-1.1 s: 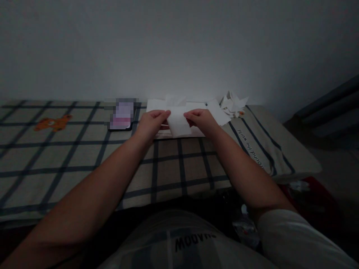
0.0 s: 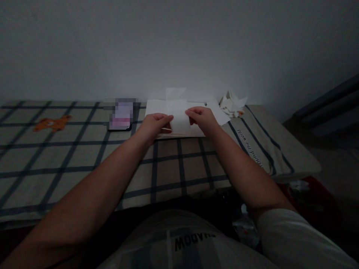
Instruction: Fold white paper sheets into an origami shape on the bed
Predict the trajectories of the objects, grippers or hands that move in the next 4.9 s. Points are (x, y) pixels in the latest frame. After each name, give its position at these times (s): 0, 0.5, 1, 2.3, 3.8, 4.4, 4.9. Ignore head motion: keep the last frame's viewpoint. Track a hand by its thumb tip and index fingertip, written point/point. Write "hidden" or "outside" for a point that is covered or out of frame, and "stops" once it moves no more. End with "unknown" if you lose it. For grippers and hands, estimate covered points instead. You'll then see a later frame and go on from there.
left hand: (174, 117)/(171, 123) (172, 116)/(169, 121) (168, 112)/(167, 117) (173, 118)/(169, 124) (172, 117)/(173, 119) (175, 126)/(173, 118) (169, 116)/(167, 116)
right hand: (185, 111)/(186, 116) (182, 115)/(183, 119) (181, 117)/(183, 122) (184, 112)/(187, 116) (185, 112)/(188, 116) (187, 111)/(189, 114) (182, 116)/(185, 120)

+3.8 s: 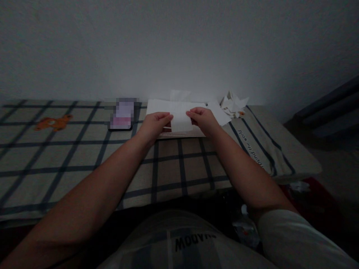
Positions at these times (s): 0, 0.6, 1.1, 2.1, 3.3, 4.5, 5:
folded white paper strip: (181, 111) (181, 110) (178, 116) (176, 123) (174, 113) (176, 124) (173, 136)
left hand: (173, 117)/(174, 119) (176, 126)/(174, 118) (170, 116)/(168, 116) (165, 108)/(162, 109) (160, 105)/(157, 106) (161, 107)/(173, 114) (185, 130)/(185, 134)
right hand: (186, 112)/(189, 116) (188, 111)/(190, 114) (183, 116)/(186, 120) (180, 123)/(183, 124) (185, 119)/(188, 119) (193, 116)/(194, 113) (185, 119)/(180, 117)

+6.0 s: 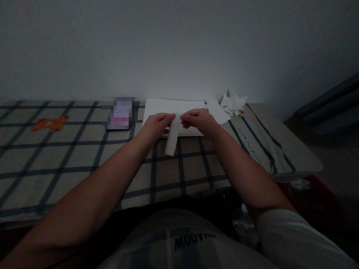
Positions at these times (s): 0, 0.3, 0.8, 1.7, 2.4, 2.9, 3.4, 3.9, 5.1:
folded white paper strip: (174, 134) (175, 134) (179, 135) (180, 135) (180, 135) (182, 134) (181, 132) (179, 131) (177, 126)
left hand: (176, 115)/(176, 121) (177, 117)/(177, 122) (178, 118)/(177, 123) (176, 115)/(175, 121) (176, 117)/(171, 120) (173, 114)/(171, 118) (178, 122)/(175, 125) (179, 123)/(174, 125) (175, 116)/(172, 119)

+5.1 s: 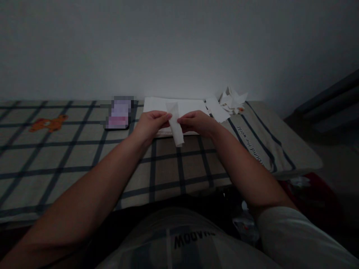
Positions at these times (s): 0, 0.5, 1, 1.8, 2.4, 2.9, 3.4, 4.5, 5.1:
folded white paper strip: (176, 125) (176, 121) (175, 121) (175, 118) (175, 112) (175, 113) (175, 107) (175, 103) (175, 98)
right hand: (175, 122)/(178, 125) (177, 117)/(178, 121) (177, 119)/(178, 123) (176, 116)/(178, 124) (178, 117)/(178, 121) (177, 116)/(178, 122) (179, 116)/(179, 119) (178, 117)/(179, 122) (178, 113)/(180, 118)

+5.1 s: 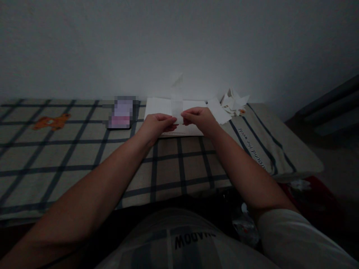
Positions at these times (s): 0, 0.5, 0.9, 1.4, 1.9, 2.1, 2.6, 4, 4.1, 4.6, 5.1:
folded white paper strip: (177, 99) (170, 108) (173, 114) (176, 125) (177, 130) (177, 132) (177, 133) (176, 119) (176, 118) (178, 114) (175, 110)
left hand: (177, 119)/(174, 121) (174, 113)/(171, 119) (175, 116)/(172, 122) (177, 118)/(174, 121) (176, 117)/(173, 121) (176, 116)/(172, 118) (171, 112)/(169, 114) (176, 118)/(173, 122) (176, 116)/(173, 121) (179, 120)/(176, 124) (177, 117)/(175, 122)
right hand: (181, 114)/(181, 119) (178, 122)/(180, 127) (177, 121)/(179, 126) (178, 119)/(179, 123) (177, 121)/(179, 124) (177, 122)/(180, 125) (176, 123)/(179, 126) (177, 121)/(178, 124) (176, 121)/(179, 124) (180, 117)/(180, 122) (178, 118)/(179, 122)

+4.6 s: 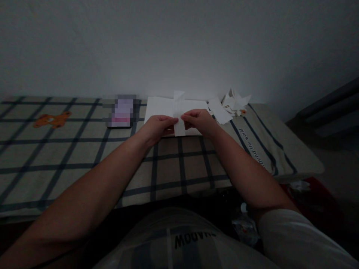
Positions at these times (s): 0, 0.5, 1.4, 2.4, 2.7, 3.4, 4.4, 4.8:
folded white paper strip: (179, 114) (176, 109) (181, 100) (175, 108) (178, 112) (178, 123) (181, 133) (178, 134)
left hand: (180, 120)/(177, 123) (178, 116)/(175, 121) (178, 119)/(178, 123) (175, 116)/(173, 117) (178, 120)/(175, 121) (178, 118)/(176, 121) (178, 117)/(173, 119) (174, 113)/(172, 117)

